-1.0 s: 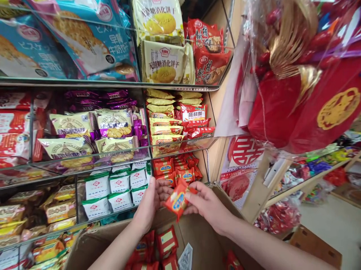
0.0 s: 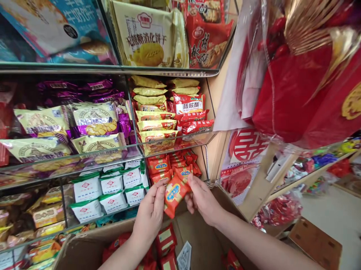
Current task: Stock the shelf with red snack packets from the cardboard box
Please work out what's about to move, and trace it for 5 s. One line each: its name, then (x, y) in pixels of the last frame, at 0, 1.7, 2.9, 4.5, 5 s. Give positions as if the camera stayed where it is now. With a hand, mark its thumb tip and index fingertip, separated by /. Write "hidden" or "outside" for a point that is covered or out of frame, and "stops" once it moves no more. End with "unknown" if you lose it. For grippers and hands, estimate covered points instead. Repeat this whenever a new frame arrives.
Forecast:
left hand: (164, 188)/(169, 182) (168, 190)/(165, 203) (168, 190)/(166, 200) (171, 195)/(166, 209) (150, 184)/(157, 200)
right hand: (185, 177)/(183, 187) (179, 142)/(175, 139) (169, 144)/(170, 137) outside (168, 187)/(167, 187)

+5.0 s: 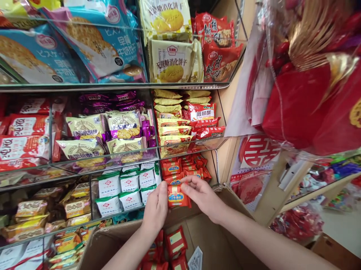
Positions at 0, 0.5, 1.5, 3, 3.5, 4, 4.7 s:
red snack packet: (178, 197) (183, 191) hidden hidden hidden hidden hidden
red snack packet: hidden hidden hidden hidden outside (178, 198) (185, 191)
left hand: (167, 183)/(172, 198) (172, 180)/(174, 196) (176, 186)/(180, 197) (174, 184)/(180, 197) (170, 180)/(178, 192) (178, 191)/(178, 181) (173, 178)/(173, 180)
right hand: (183, 186)/(182, 186) (190, 180)/(193, 189) (189, 152)/(189, 145) outside outside (178, 208)/(173, 194) (192, 177)/(190, 179)

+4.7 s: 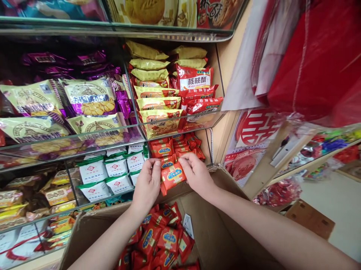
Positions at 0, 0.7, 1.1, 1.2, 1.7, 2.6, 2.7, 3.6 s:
red snack packet: (173, 175) (181, 163) (181, 140) stops
left hand: (160, 162)/(161, 164) (161, 163)/(161, 157) (169, 168)/(168, 162) (169, 170)/(169, 163) (171, 171)/(171, 164) (167, 168)/(166, 165) (167, 168)/(165, 165) (167, 170)/(166, 157)
right hand: (182, 159)/(179, 162) (183, 162)/(185, 151) (188, 140)/(185, 133) (184, 137)/(183, 134) (179, 139)/(180, 132) (148, 257)/(143, 243) (141, 258)/(140, 243) (178, 169)/(173, 152)

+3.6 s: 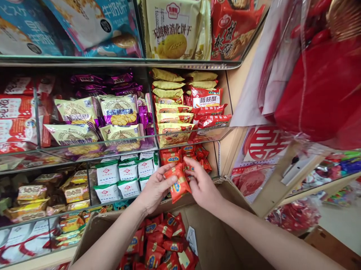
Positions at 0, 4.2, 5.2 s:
left hand: (178, 178)/(176, 165) (185, 193)/(188, 197) (187, 188)/(189, 193)
right hand: (188, 177)/(184, 161) (187, 136)/(186, 133) outside/(184, 247)

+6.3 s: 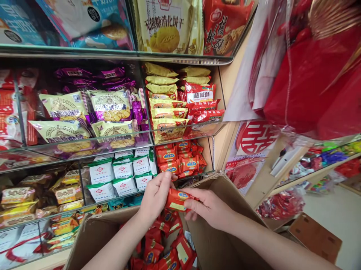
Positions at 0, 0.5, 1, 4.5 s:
red snack packet: (179, 200) (183, 190) (189, 181) (185, 144)
left hand: (171, 173)/(179, 180) (182, 181)/(181, 172) (182, 177)/(179, 172) (184, 191)/(187, 189)
right hand: (184, 203)/(175, 194) (191, 194)/(184, 179) (195, 187)/(192, 168) (180, 135)/(180, 131)

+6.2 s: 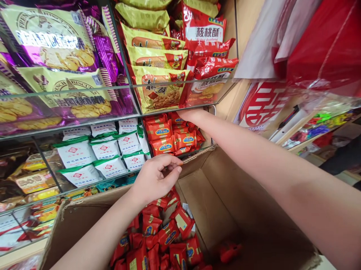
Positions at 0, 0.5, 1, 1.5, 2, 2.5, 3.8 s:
red snack packet: hidden (172, 118) (177, 118) (176, 119) (175, 125) (173, 120) (175, 118)
left hand: (179, 169)/(182, 167) (179, 168)/(182, 165) (180, 165)/(181, 163) (179, 158)/(180, 151) (178, 161)/(179, 156) (178, 161)/(178, 157) (166, 170)/(169, 161)

